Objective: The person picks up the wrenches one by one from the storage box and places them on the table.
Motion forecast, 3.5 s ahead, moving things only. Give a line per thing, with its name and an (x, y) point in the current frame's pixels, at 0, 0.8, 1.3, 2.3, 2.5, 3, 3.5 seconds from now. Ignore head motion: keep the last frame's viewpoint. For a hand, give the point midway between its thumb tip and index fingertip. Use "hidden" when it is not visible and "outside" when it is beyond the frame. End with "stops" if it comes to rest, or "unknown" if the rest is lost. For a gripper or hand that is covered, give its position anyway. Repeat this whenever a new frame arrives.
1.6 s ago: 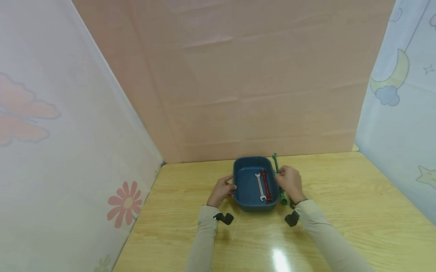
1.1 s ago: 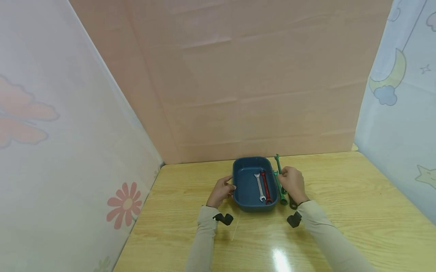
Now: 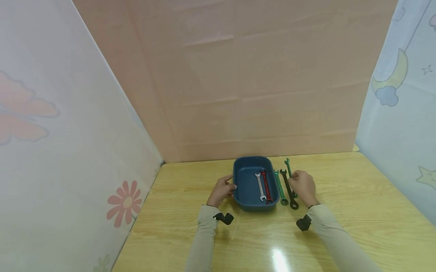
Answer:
green wrench: (292, 178) (294, 182) (295, 183) stops
right hand: (297, 181) (300, 186) (301, 188) (303, 189) (303, 189) (303, 184) (286, 179)

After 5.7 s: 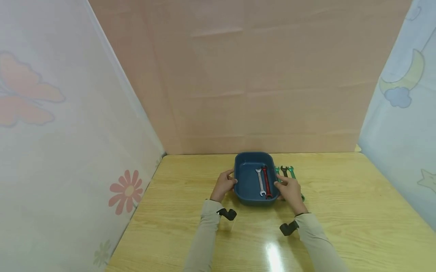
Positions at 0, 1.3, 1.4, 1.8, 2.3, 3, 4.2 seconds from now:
left hand: (239, 176) (239, 175) (240, 175) (248, 172) (257, 176) (259, 177) (265, 188)

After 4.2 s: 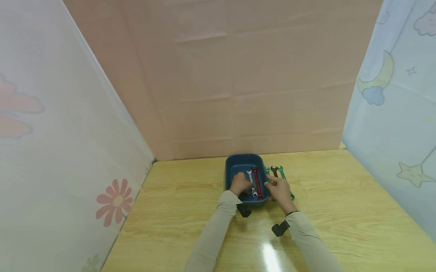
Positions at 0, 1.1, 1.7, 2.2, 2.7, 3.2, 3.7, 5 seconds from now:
silver wrench: (252, 184) (250, 184) (249, 184) (249, 185) (249, 185) (249, 182) (247, 179) (244, 176)

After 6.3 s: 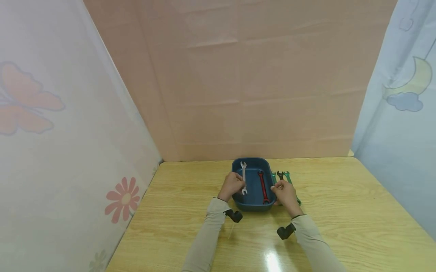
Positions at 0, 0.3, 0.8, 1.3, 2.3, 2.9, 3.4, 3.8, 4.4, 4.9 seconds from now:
silver wrench: (244, 178) (243, 177) (242, 177) (239, 176) (232, 176) (229, 176) (226, 178) (226, 180) (226, 185) (226, 187)
left hand: (249, 186) (248, 184) (246, 183) (243, 182) (237, 181) (233, 180) (230, 183) (229, 186) (229, 189) (229, 191)

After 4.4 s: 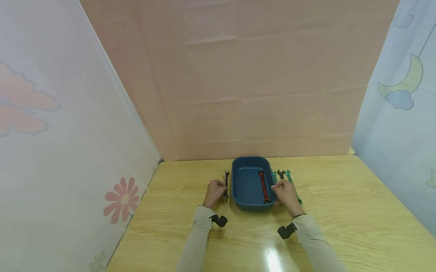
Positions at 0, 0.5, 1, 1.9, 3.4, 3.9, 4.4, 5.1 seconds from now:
left hand: (230, 189) (229, 191) (229, 193) (230, 195) (232, 176) (240, 176) (245, 177) (249, 178)

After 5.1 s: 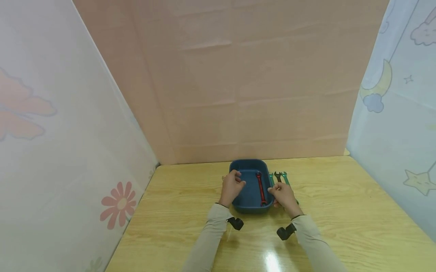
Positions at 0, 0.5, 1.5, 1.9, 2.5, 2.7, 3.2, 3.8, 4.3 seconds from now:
left hand: (247, 181) (250, 182) (256, 185) (259, 187) (262, 189) (264, 190) (266, 191) (265, 191) (263, 194)

